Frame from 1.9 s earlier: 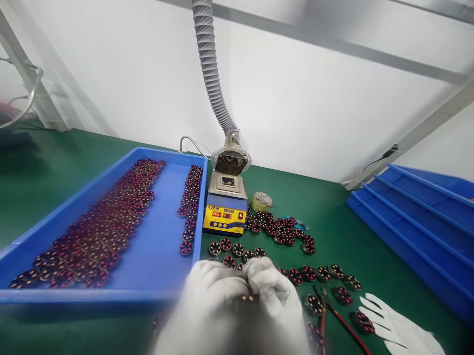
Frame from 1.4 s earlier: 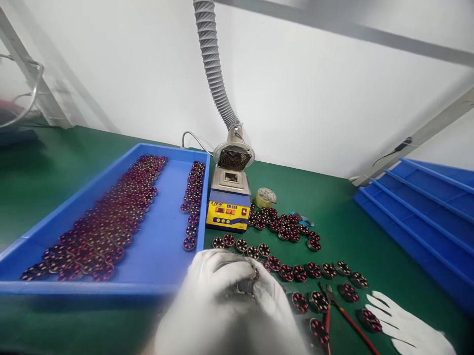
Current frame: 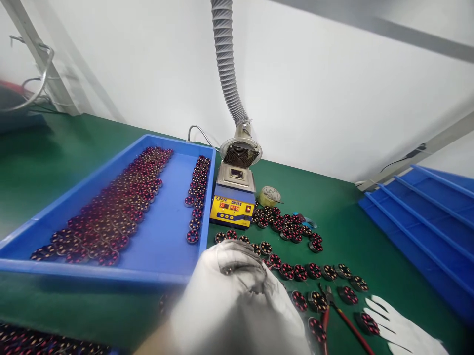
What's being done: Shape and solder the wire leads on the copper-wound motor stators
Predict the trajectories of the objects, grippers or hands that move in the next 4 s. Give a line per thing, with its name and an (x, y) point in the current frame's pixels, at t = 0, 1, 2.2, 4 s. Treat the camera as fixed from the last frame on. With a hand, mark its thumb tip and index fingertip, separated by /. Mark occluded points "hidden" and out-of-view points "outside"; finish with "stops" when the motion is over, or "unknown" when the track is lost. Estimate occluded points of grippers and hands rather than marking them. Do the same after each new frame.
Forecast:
left hand: (261, 272)/(264, 270) (249, 285)/(256, 281) (239, 263)/(233, 253) (234, 246)/(239, 243)
right hand: (267, 279)/(252, 257) (273, 289)/(249, 266) (251, 295)/(264, 293) (243, 294)/(256, 291)

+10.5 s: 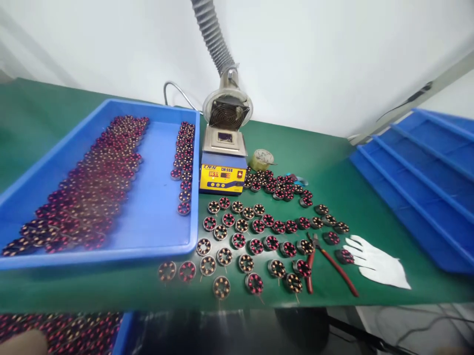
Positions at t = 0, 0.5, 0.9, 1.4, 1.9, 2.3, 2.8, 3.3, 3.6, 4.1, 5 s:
copper-wound stator with red coils: hidden (283, 196) (284, 218) (247, 242) (250, 251) (253, 247) (252, 253) (249, 256) (251, 250) (248, 252) (250, 256)

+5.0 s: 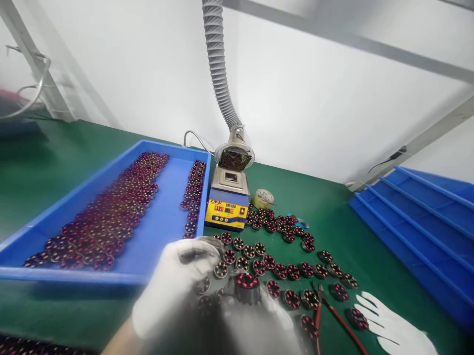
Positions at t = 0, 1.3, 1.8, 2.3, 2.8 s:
copper-wound stator with red coils: (247, 288) hidden (248, 294) (260, 291) (288, 244)
left hand: (225, 266)/(225, 259) (241, 264)/(235, 246) (246, 266)/(245, 251) (208, 242)/(208, 241) (198, 254)/(196, 246)

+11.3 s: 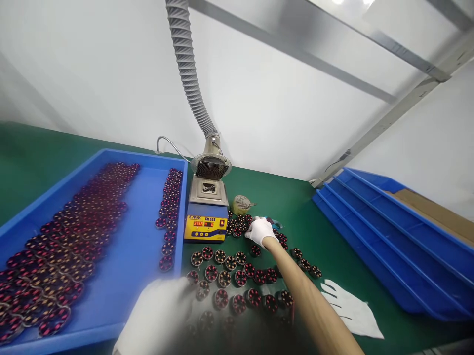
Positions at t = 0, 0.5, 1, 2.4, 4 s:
copper-wound stator with red coils: (252, 228) (236, 272) (226, 317) (219, 331) (231, 319)
left hand: (192, 289)/(194, 296) (225, 300)/(225, 267) (218, 326)/(229, 320) (198, 302)/(200, 305) (207, 319)/(209, 293)
right hand: (245, 226)/(247, 224) (242, 280)/(240, 249) (234, 308)/(236, 324) (234, 337)/(211, 306) (221, 336)/(231, 303)

